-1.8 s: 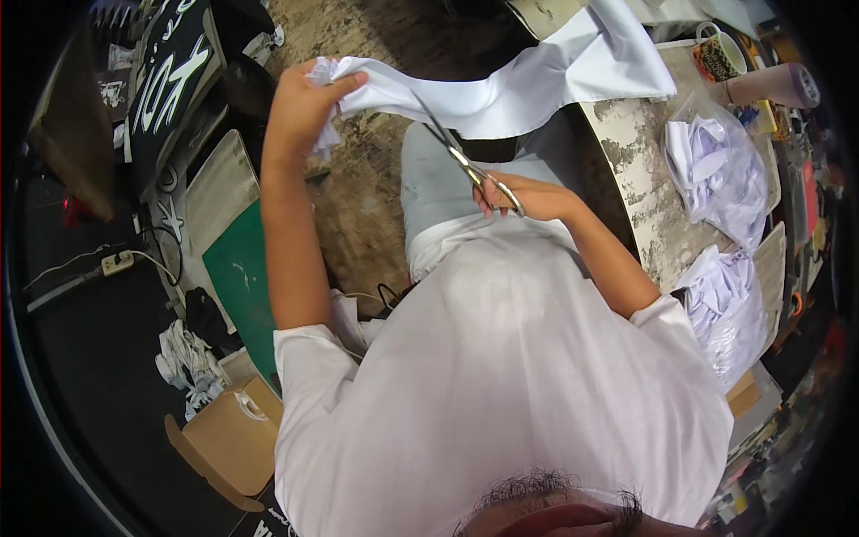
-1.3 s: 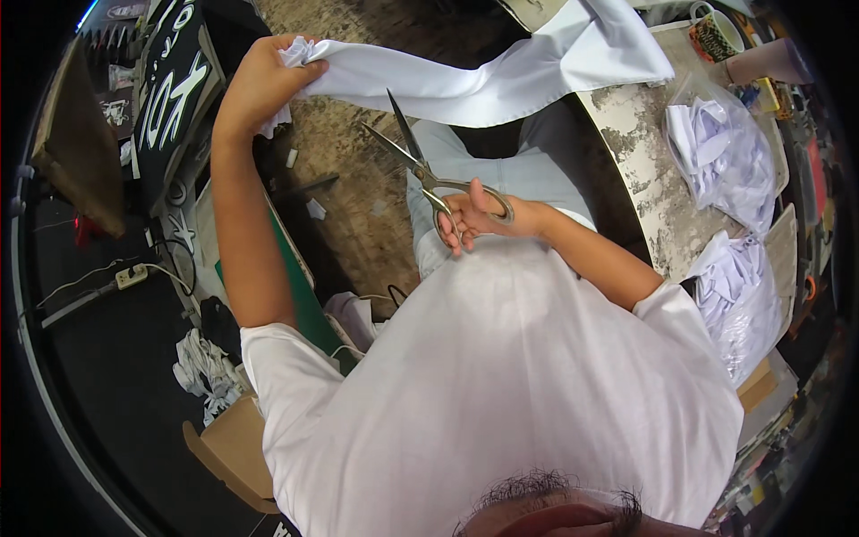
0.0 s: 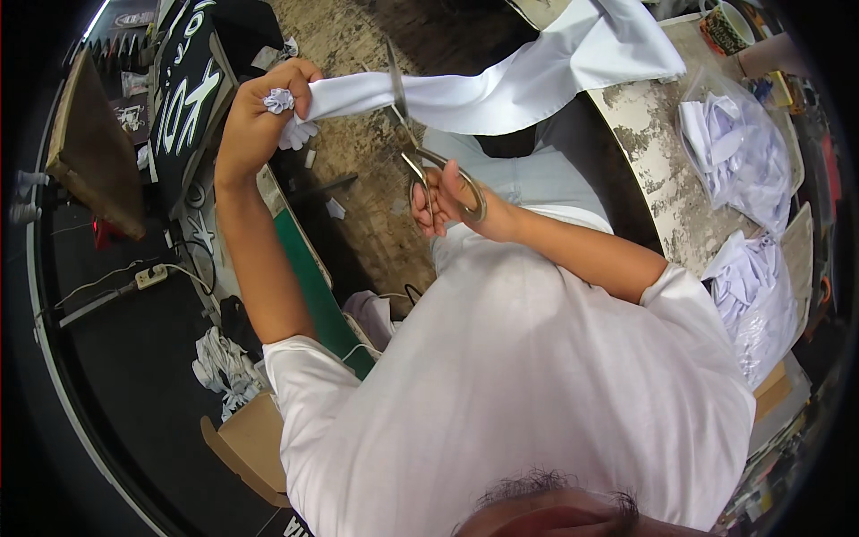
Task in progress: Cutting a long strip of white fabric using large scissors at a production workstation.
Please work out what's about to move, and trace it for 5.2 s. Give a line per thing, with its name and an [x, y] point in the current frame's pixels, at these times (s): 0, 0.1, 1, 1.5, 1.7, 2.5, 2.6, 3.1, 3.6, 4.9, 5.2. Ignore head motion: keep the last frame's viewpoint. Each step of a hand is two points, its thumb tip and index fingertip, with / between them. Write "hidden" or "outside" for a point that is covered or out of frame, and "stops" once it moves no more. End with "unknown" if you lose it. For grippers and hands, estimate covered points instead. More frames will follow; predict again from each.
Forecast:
large metal scissors: [415, 145] [412, 134] [466, 93] [477, 97] [487, 100] [487, 116] [495, 125] [513, 159] [540, 184] [511, 167] [520, 179]
long white fabric strip: [517, 89] [518, 86] [510, 75] [525, 69] [527, 67] [516, 78] [516, 80] [515, 88] [522, 83] [519, 85] [519, 89]
bunch of white fabric pieces: [286, 115] [287, 118] [360, 105] [390, 93] [387, 89] [398, 101] [404, 107] [419, 135] [417, 143] stops
left hand: [301, 107]/[297, 109] [302, 109]/[299, 112] [388, 78]/[400, 42] [437, 93]/[438, 69] [430, 79]/[428, 59] [441, 104]/[439, 88] [447, 113]/[447, 95] [459, 139]/[462, 122] [464, 151]/[467, 132] [467, 153]/[468, 134] [455, 144]/[458, 124]
right hand: [452, 152]/[423, 207] [455, 145]/[426, 195] [526, 141]/[533, 148] [555, 117]/[537, 145] [568, 114]/[541, 153] [556, 163]/[551, 168] [561, 172]/[546, 172] [565, 228]/[574, 214] [585, 240]/[578, 230] [553, 225]/[573, 221] [566, 237]/[566, 220]

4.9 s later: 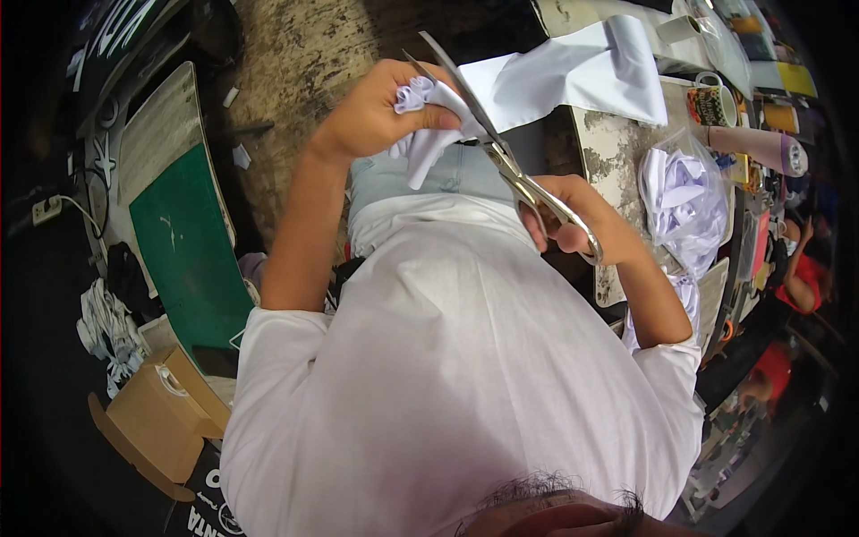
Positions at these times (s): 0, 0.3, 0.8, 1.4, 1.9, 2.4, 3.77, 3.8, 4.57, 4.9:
large metal scissors: [501, 157] [510, 172] [507, 167] [500, 159] [483, 150] [467, 112] [443, 106] [444, 109] [477, 150] [460, 102]
long white fabric strip: [540, 81] [539, 85] [539, 84] [541, 86] [541, 88] [549, 85] [548, 68] [548, 69] [593, 68] [574, 71]
bunch of white fabric pieces: [411, 105] [408, 99] [412, 101] [416, 108] [401, 102] [395, 82] [325, 116] [333, 116] [634, 170] [695, 197]
left hand: [454, 127]/[461, 108] [446, 113]/[457, 94] [452, 121]/[460, 103] [456, 129]/[466, 109] [441, 120]/[450, 103] [433, 87]/[437, 77] [332, 108]/[354, 94] [340, 113]/[361, 96] [675, 183]/[669, 154] [730, 215]/[728, 211]
right hand: [542, 230]/[542, 227] [560, 246]/[536, 225] [544, 251]/[542, 226] [542, 241]/[531, 221] [528, 233]/[512, 214] [500, 176]/[508, 176] [485, 163]/[466, 183] [467, 175]/[471, 185] [479, 175]/[473, 194] [479, 188]/[465, 183]

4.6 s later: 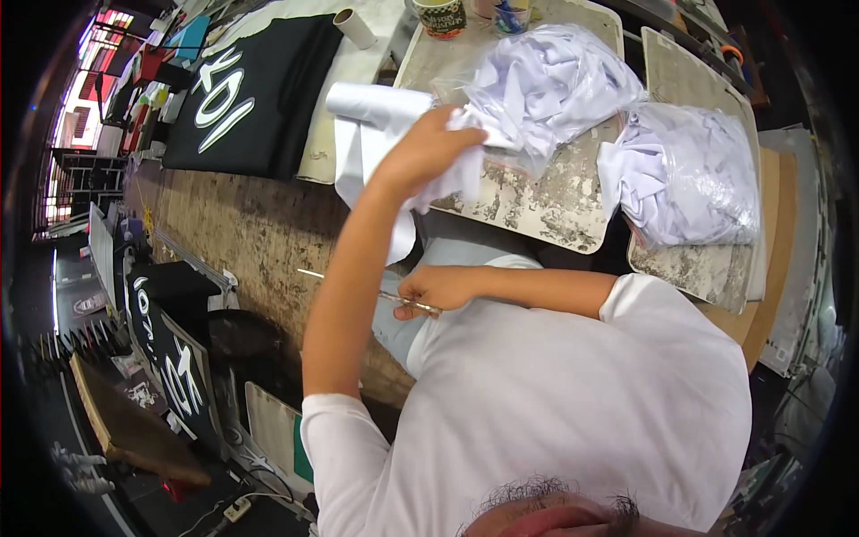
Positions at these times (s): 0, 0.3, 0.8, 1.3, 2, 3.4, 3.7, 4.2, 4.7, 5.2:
large metal scissors: [385, 295] [354, 281] [418, 307] [364, 274] [376, 266] [363, 299] [373, 321] [348, 338] [356, 350] [343, 334]
long white fabric strip: [362, 161] [371, 168] [367, 173] [365, 164] [369, 167] [363, 224] [355, 228] [347, 233] [348, 227] [348, 240]
bunch of white fabric pieces: [456, 168] [517, 89] hidden hidden hidden hidden hidden hidden hidden hidden
left hand: [479, 126]/[460, 109] [544, 47]/[553, 36] [493, 135]/[483, 108] [486, 110]/[488, 118] [505, 83]/[504, 84] [336, 306]/[343, 296] [307, 319]/[310, 316] [288, 331]/[275, 322] [286, 336]/[284, 330] [307, 353]/[296, 334]
right hand: [394, 312]/[424, 308] [424, 301]/[419, 304] [412, 313]/[423, 313] [409, 293]/[406, 301] [428, 289]/[423, 294] [389, 317]/[412, 305] [382, 328]/[418, 323] [364, 330]/[394, 359] [370, 341]/[404, 365] [355, 332]/[383, 351]

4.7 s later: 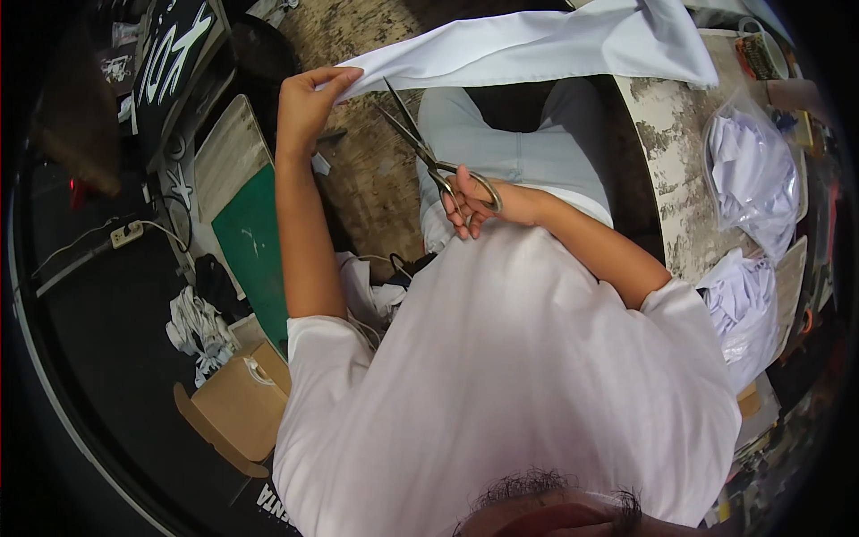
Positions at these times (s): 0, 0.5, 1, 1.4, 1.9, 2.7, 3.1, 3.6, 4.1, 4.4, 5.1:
large metal scissors: [427, 156] [435, 128] [434, 125] [440, 126] [470, 138] [483, 143] [479, 143] [478, 142] [481, 144] [485, 146] [497, 133]
long white fabric strip: [537, 48] [540, 60] [546, 66] [546, 60] [559, 61] [565, 63] [561, 58] [564, 58] [568, 59] [566, 59] [574, 65]
left hand: [352, 75]/[355, 68] [367, 111]/[372, 81] [374, 121]/[380, 90] [378, 96]/[390, 81] [439, 115]/[466, 96] [452, 126]/[464, 108] [450, 129]/[457, 110] [459, 132]/[462, 117] [466, 138]/[470, 122] [468, 138]/[474, 123] [478, 141]/[482, 127]
right hand: [460, 162]/[455, 212] [460, 140]/[452, 180] [468, 143]/[465, 187] [477, 165]/[485, 191] [525, 176]/[509, 200] [544, 179]/[517, 208] [518, 195]/[529, 210] [525, 194]/[522, 208] [508, 191]/[517, 203] [510, 192]/[520, 204] [514, 190]/[519, 186]

